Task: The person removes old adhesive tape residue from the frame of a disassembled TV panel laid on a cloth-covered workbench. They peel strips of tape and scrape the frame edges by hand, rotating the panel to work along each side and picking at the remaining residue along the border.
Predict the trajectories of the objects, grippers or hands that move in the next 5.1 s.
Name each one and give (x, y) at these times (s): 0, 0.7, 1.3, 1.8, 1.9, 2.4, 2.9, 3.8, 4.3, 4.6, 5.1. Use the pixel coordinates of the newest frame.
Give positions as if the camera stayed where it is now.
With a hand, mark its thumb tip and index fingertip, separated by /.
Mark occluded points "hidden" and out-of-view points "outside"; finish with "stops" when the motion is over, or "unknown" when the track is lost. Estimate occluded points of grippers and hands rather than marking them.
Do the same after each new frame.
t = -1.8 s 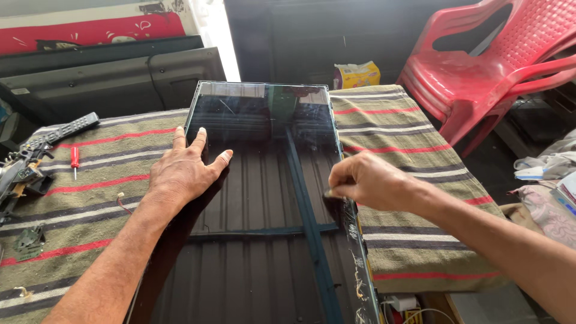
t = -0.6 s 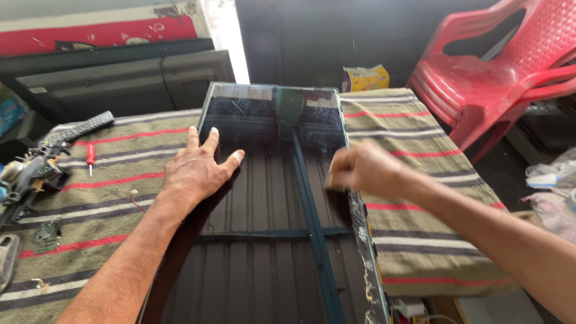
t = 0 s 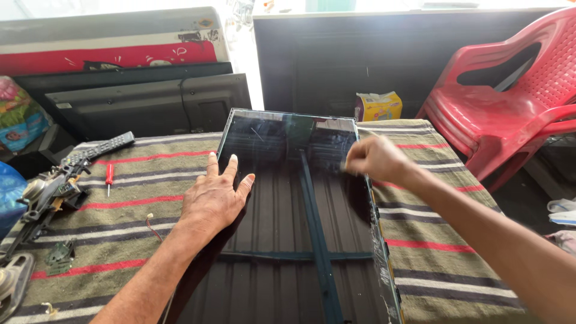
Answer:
small scraper blade: (345, 168) (338, 146) (295, 166) (307, 140) (297, 155) (266, 131) (263, 130) (227, 187) (242, 168) (229, 159) (215, 245)
left hand: (252, 176)/(233, 156) (250, 176)/(232, 155) (249, 161)/(235, 141) (248, 163)/(232, 144) (247, 163)/(231, 145) (240, 162)/(229, 144) (226, 150)/(223, 140) (162, 167)/(208, 152) (166, 169)/(205, 157) (169, 177)/(211, 169) (161, 189)/(212, 177)
right hand: (346, 168)/(346, 167) (337, 144)/(338, 143) (298, 157)/(299, 154) (304, 146)/(307, 144) (300, 148)/(304, 145) (263, 129)/(264, 125) (259, 130)/(259, 127) (227, 180)/(232, 177) (240, 166)/(245, 165) (225, 157)/(228, 155) (210, 235)/(218, 229)

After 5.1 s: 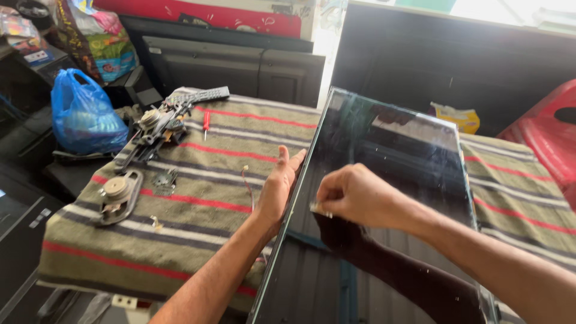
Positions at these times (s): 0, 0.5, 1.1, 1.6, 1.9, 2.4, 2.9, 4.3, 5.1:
small scraper blade: (320, 210) (325, 194) (305, 207) (301, 226) (292, 250) (301, 235) (299, 294) (289, 300) outside
left hand: (281, 144)/(317, 146) (277, 152)/(314, 155) (276, 152)/(313, 155) (276, 152)/(314, 155) (277, 150)/(312, 155) (277, 151)/(311, 155) (301, 173)/(305, 158) (298, 185)/(304, 166) (300, 193)/(298, 166)
right hand: (318, 199)/(324, 196) (327, 191)/(330, 188) (307, 203)/(310, 201) (304, 227)/(304, 224) (298, 246)/(301, 245) (304, 235)/(305, 232) (304, 288)/(311, 284) (304, 303)/(306, 294) outside

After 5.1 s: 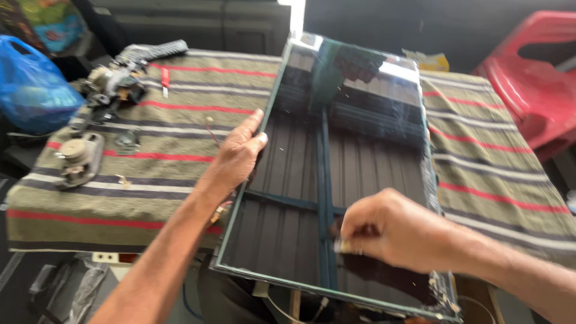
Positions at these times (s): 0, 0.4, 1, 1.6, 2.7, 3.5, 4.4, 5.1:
small scraper blade: (340, 246) (387, 267) (417, 246) (441, 195) (433, 167) (418, 155) hidden hidden
left hand: (263, 135)/(260, 110) (341, 287)/(332, 209) (397, 283)/(384, 225) (443, 195)/(434, 200) (436, 167)/(424, 168) (421, 152)/(411, 151) (429, 155)/(420, 154) (426, 160)/(421, 157)
right hand: (347, 242)/(345, 236) (392, 270)/(396, 258) (428, 254)/(426, 242) (444, 203)/(443, 203) (449, 165)/(446, 162) (452, 150)/(443, 155) (438, 161)/(425, 162) (438, 157)/(422, 159)

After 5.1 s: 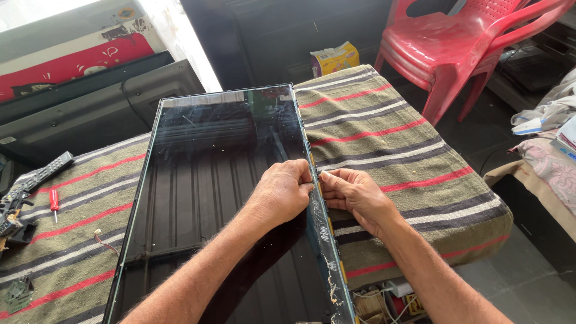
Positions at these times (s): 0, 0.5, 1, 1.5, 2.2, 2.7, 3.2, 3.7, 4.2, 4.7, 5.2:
strip of old adhesive tape: hidden hidden hidden hidden hidden hidden hidden hidden hidden (316, 196) (322, 216)
left hand: (311, 186)/(306, 185) (311, 188)/(306, 187) (312, 189)/(306, 188) (310, 193)/(307, 189) (315, 201)/(307, 199) (309, 193)/(300, 194) (317, 200)/(309, 200) (317, 211)/(310, 215) (314, 218)/(307, 218) (304, 196)/(299, 202) (305, 192)/(300, 198)
right hand: (326, 175)/(316, 181) (325, 175)/(316, 180) (323, 168)/(314, 180) (313, 166)/(308, 174) (311, 165)/(306, 176) (310, 165)/(307, 176) (311, 165)/(308, 177) (310, 166)/(307, 176) (309, 165)/(306, 174) (318, 202)/(312, 192) (328, 217)/(327, 214)

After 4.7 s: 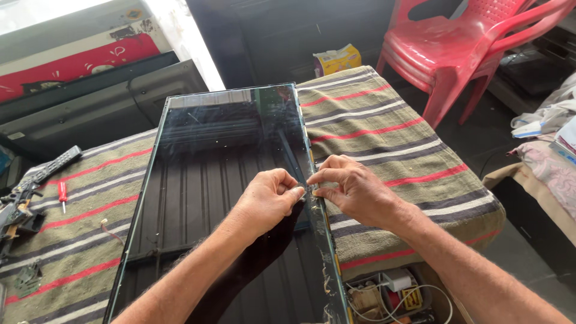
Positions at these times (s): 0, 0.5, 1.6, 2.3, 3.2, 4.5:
small scraper blade: (301, 193) (300, 194) (299, 192) (300, 190) (300, 190) (312, 177)
strip of old adhesive tape: (314, 189) (320, 207) (319, 222) (313, 211) (321, 234) (333, 174)
left hand: (303, 189)/(298, 195) (304, 185)/(299, 192) (303, 185)/(298, 191) (302, 184)/(298, 190) (303, 185)/(298, 190) (315, 173)/(322, 174)
right hand: (316, 194)/(310, 185) (325, 209)/(324, 205) (326, 219)/(327, 214) (316, 219)/(309, 208) (327, 237)/(327, 229) (337, 179)/(336, 168)

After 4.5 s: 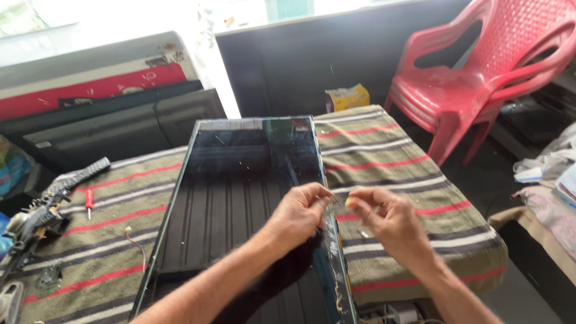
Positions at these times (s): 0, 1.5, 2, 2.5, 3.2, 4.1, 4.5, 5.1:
black glass TV panel: (249, 227) (254, 211) (226, 207) (242, 211) (265, 236) (257, 245) (261, 243) (261, 240)
left hand: (331, 198)/(337, 200) (278, 111)/(267, 121) (218, 92)/(199, 102) (74, 169)/(77, 197) (95, 292)/(102, 317) (168, 184)/(164, 198) (221, 174)/(225, 196) (222, 175)/(228, 193)

